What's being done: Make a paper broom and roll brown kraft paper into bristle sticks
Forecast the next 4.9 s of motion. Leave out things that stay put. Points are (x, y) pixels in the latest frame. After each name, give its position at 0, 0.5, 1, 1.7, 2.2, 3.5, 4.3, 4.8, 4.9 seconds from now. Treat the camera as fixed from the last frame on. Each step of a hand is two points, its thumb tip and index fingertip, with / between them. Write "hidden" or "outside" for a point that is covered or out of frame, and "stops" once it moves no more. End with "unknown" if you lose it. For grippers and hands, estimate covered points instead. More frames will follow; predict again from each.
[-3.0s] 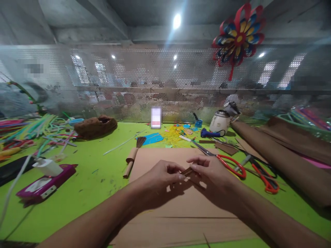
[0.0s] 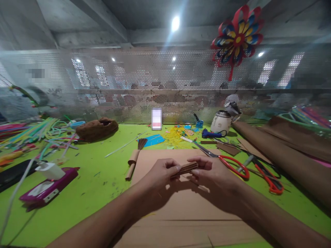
pleated brown kraft paper piece: (187, 168) (185, 167) (183, 170) (187, 168) (184, 172) (179, 159) (188, 165) (186, 171) (186, 171)
left hand: (187, 171)/(182, 175) (183, 169)/(180, 174) (184, 170)/(181, 176) (188, 176)/(194, 177) (185, 168)/(181, 185) (179, 159)/(175, 164) (187, 169)/(187, 173) stops
right hand: (193, 174)/(191, 161) (192, 171)/(189, 162) (192, 169)/(192, 164) (193, 168)/(193, 165) (194, 166)/(193, 166) (222, 135)/(221, 143) (189, 165)/(189, 175) (188, 176)/(190, 182) (189, 176)/(191, 183)

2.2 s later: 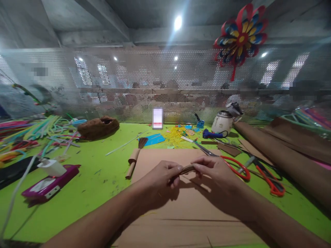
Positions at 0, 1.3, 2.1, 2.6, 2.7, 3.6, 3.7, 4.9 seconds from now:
pleated brown kraft paper piece: (184, 172) (179, 158) (188, 165) (186, 171) (186, 171) (184, 170) (183, 170) (186, 164)
left hand: (185, 168)/(181, 184) (179, 158)/(175, 163) (187, 168)/(187, 173) (187, 168)/(185, 173) (187, 168)/(186, 173) (182, 163)/(178, 166) (181, 162)/(175, 164) (185, 163)/(186, 164)
right hand: (194, 166)/(193, 166) (223, 135)/(222, 144) (189, 165)/(189, 174) (188, 176)/(190, 182) (189, 176)/(191, 183) (188, 176)/(190, 183) (188, 176)/(186, 179) (190, 171)/(196, 176)

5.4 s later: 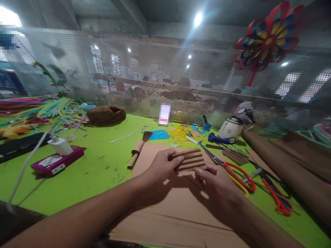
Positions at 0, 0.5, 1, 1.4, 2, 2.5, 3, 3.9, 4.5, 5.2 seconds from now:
pleated brown kraft paper piece: (190, 161) (191, 165) (191, 165) (196, 171) (197, 163) (187, 172) (185, 157) (168, 132) (174, 136) (173, 136)
scissors with red and yellow handles: (223, 164) (223, 164) (223, 164) (223, 164) (223, 164) (223, 164) (222, 166) (191, 165) (189, 171) (187, 174)
left hand: (188, 158)/(188, 161) (191, 165)/(190, 165) (188, 165)/(187, 168) (189, 170)/(187, 172) (192, 169)/(191, 171) (198, 181)/(202, 182) (186, 159)/(189, 158) (170, 135)/(172, 139) (177, 139)/(182, 137) (177, 140)/(180, 145)
right hand: (196, 170)/(197, 175) (201, 163)/(196, 163) (201, 163)/(197, 168) (202, 163)/(199, 166) (198, 167)/(192, 167) (196, 169)/(196, 174) (227, 170)/(223, 168) (185, 166)/(182, 163) (184, 169)/(181, 164) (183, 171)/(181, 166)

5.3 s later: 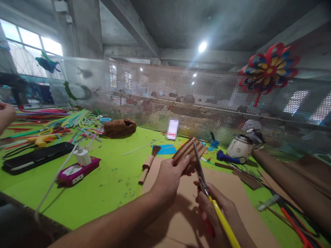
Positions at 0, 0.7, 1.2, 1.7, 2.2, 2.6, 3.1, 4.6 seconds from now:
pleated brown kraft paper piece: (188, 154) (188, 153) (189, 154) (196, 164) (190, 171) (189, 171) (187, 172) (210, 197)
scissors with red and yellow handles: (207, 193) (209, 196) (209, 195) (212, 195) (207, 198) (207, 201) (207, 201) (233, 191)
left hand: (193, 157)/(195, 163) (191, 157)/(194, 164) (192, 161)/(193, 170) (200, 171)/(199, 182) (192, 156)/(189, 167) (190, 157)/(189, 167) (189, 156)/(187, 166) (212, 201)/(204, 194)
right hand: (200, 190)/(195, 184) (200, 192)/(195, 191) (200, 192)/(195, 189) (204, 192)/(196, 192) (198, 195)/(194, 194) (198, 200)/(192, 198) (199, 199)/(192, 197) (206, 193)/(205, 198)

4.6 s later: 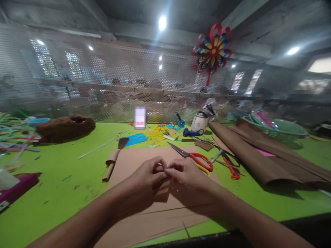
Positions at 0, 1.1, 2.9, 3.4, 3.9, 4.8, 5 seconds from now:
pleated brown kraft paper piece: (164, 172) hidden (201, 151) stops
left hand: (172, 174)/(167, 171) (167, 170)/(167, 174) (168, 186)/(168, 189) (167, 187)/(168, 190) (166, 186)/(164, 192) stops

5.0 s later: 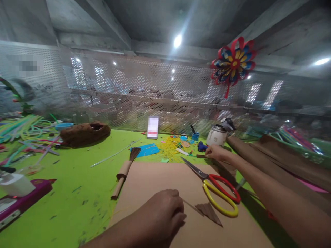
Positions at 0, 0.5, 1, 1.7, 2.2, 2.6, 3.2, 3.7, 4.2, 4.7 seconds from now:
folded brown kraft paper strip: (204, 156) (205, 156) (189, 189) (185, 193) (192, 188) (190, 184) stops
left hand: (185, 217)/(180, 227) (182, 217)/(180, 225) (187, 185)/(185, 186) (190, 203)/(188, 201) (186, 188)/(187, 188) (182, 183)/(184, 187) (179, 178)/(181, 196) (177, 177)/(182, 194) (182, 181)/(184, 195) (184, 186)/(188, 193)
right hand: (204, 156)/(204, 155) (204, 155)/(204, 152) (191, 189)/(192, 194) (193, 185)/(202, 198) (195, 177)/(200, 197) (198, 178)/(191, 179) (195, 185)/(189, 179) (195, 187)/(190, 178) (199, 182)/(194, 175) (198, 182)/(194, 173)

